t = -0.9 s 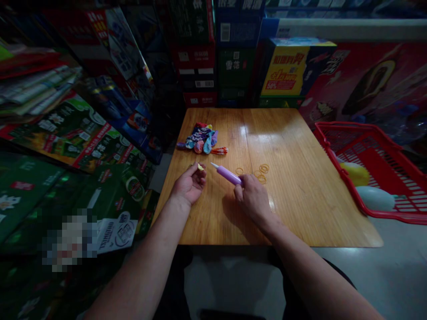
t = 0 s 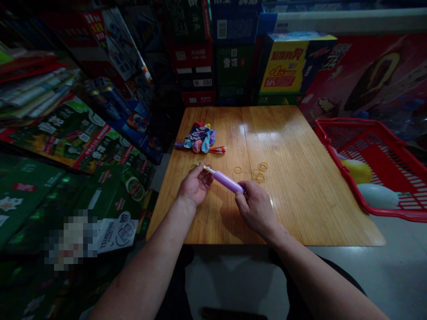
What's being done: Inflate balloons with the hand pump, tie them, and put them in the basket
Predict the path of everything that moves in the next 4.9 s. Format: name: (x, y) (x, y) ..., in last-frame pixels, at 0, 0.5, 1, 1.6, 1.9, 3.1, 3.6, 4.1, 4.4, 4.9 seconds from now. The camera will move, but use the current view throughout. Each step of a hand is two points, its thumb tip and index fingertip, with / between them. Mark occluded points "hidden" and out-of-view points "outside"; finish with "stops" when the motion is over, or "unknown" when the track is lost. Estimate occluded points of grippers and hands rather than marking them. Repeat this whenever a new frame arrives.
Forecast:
purple hand pump: (227, 182) (228, 183) (228, 184) (229, 184) (229, 187) (235, 190) (239, 191) stops
pale yellow balloon: (202, 165) (203, 166) (206, 167) (212, 169) (211, 169) (216, 173) (208, 169) stops
left hand: (204, 165)/(205, 165) (209, 171)/(208, 165) (211, 170)/(212, 166) (215, 171)/(212, 171) (213, 171)/(211, 171) (217, 175)/(216, 175) (219, 178)/(219, 178) (220, 179)/(220, 181) stops
right hand: (240, 191)/(236, 188) (243, 188)/(236, 189) (241, 190)/(238, 200) (240, 190)/(237, 196) (238, 192)/(236, 196) (242, 200)/(242, 196) (246, 199)/(247, 197) (247, 202)/(247, 200) (247, 202)/(248, 201) (247, 201)/(247, 197)

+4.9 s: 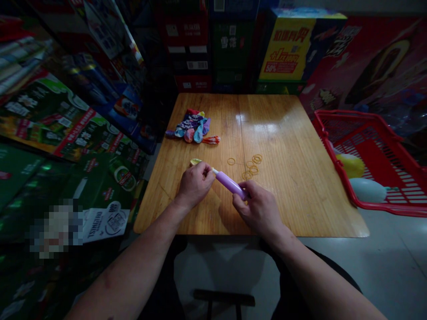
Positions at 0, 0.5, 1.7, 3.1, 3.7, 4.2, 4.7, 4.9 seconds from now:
pale yellow balloon: (196, 162) (197, 162) (202, 158) (209, 160) (214, 158) (212, 158) (211, 158) (207, 158)
left hand: (213, 171)/(212, 174) (208, 168)/(209, 167) (216, 165)/(212, 166) (217, 168)/(214, 168) (214, 165)/(213, 166) (216, 164)/(216, 165) (218, 168)/(216, 172) (220, 169)/(218, 172)
right hand: (237, 193)/(237, 189) (238, 190)/(237, 188) (236, 192)/(235, 194) (238, 196)/(240, 193) (240, 188)/(240, 190) (239, 187)/(239, 193) (239, 190)/(240, 195) (242, 186)/(241, 194)

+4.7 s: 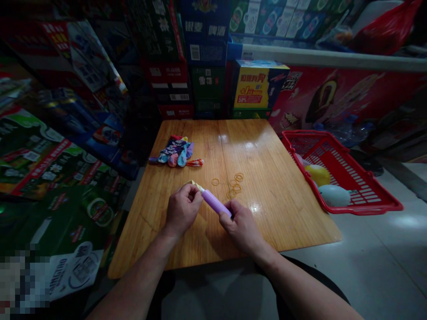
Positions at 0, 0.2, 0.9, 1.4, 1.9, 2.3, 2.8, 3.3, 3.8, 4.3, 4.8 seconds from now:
purple hand pump: (216, 204) (216, 203) (215, 202) (216, 200) (216, 201) (212, 192) (199, 180) (212, 185) (213, 185) (212, 186) (211, 188)
pale yellow balloon: (193, 183) (190, 183) (190, 183) (191, 181) (192, 185) (188, 181) (171, 176) (170, 182) (168, 184) (169, 183) (168, 189)
left hand: (201, 192)/(199, 196) (203, 193)/(201, 196) (198, 188)/(196, 187) (197, 188)/(196, 182) (201, 195)/(202, 191) (194, 185)/(195, 180) (180, 175)/(183, 171) (194, 180)/(196, 174) (197, 182)/(199, 177) (197, 183)/(198, 178) (194, 184)/(195, 177)
right hand: (222, 212)/(224, 216) (225, 208)/(225, 216) (224, 209)/(226, 216) (223, 209)/(224, 209) (226, 207)/(226, 210) (229, 196)/(228, 196) (250, 181)/(247, 181) (238, 186)/(237, 185) (235, 187)/(233, 184) stops

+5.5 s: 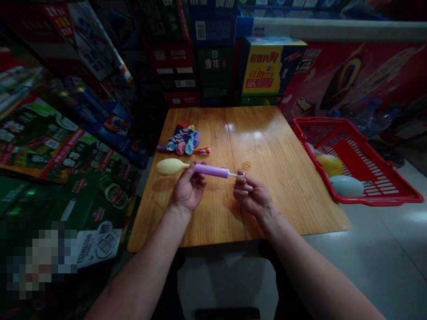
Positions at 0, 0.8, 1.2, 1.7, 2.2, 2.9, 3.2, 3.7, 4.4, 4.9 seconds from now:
purple hand pump: (211, 171) (219, 172) (212, 169) (217, 170) (223, 173) (209, 167) (220, 174) stops
pale yellow balloon: (170, 166) (178, 165) (172, 165) (179, 165) (182, 168) (169, 164) (180, 167) (177, 168) (173, 164) (178, 164)
left hand: (192, 165)/(195, 162) (198, 167)/(202, 163) (194, 164)/(198, 162) (196, 163)/(200, 161) (204, 168)/(208, 165) (191, 162)/(196, 160) (204, 170)/(207, 166) stops
right hand: (244, 175)/(244, 172) (250, 173)/(250, 171) (252, 172)/(253, 168) (248, 172)/(249, 169) (245, 176)/(245, 172) (253, 172)/(254, 167) (242, 175)/(243, 173) (245, 175)/(245, 173) (242, 176)/(241, 173) (241, 176)/(240, 173)

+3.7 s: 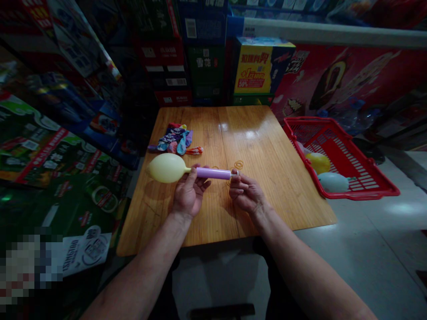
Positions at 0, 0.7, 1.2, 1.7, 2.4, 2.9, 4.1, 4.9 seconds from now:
purple hand pump: (213, 173) (211, 173) (211, 173) (211, 174) (211, 172) (212, 174) (210, 172) (199, 167)
pale yellow balloon: (167, 168) (163, 164) (169, 164) (166, 166) (166, 165) (167, 167) (163, 165) (144, 163)
left hand: (193, 168)/(197, 164) (194, 169)/(198, 164) (194, 169)/(199, 166) (194, 169)/(199, 165) (190, 167)/(196, 164) (195, 170)/(199, 167) (189, 167)/(194, 164) (180, 165)/(185, 161)

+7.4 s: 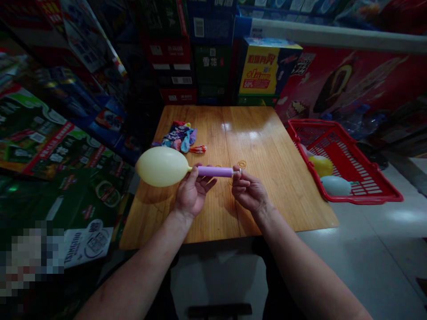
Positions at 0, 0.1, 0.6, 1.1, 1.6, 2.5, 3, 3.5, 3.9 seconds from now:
purple hand pump: (216, 172) (211, 170) (211, 170) (211, 170) (212, 171) (205, 169) (197, 164) (198, 165) (211, 172)
pale yellow balloon: (162, 166) (163, 157) (163, 156) (160, 157) (161, 159) (141, 164) (137, 156) (147, 152) (157, 161)
left hand: (197, 168)/(200, 165) (190, 164)/(195, 161) (191, 163)/(196, 161) (190, 164)/(195, 162) (194, 166)/(199, 164) (183, 163)/(188, 160) (181, 162)/(185, 158) (181, 161)/(186, 158) (190, 166)/(195, 164)
right hand: (238, 172)/(236, 168) (242, 171)/(242, 167) (237, 173)/(237, 168) (236, 173)/(236, 169) (234, 174)/(234, 171) (239, 172)/(239, 169) (244, 171)/(245, 167) (246, 171)/(247, 166) (237, 172)/(236, 170)

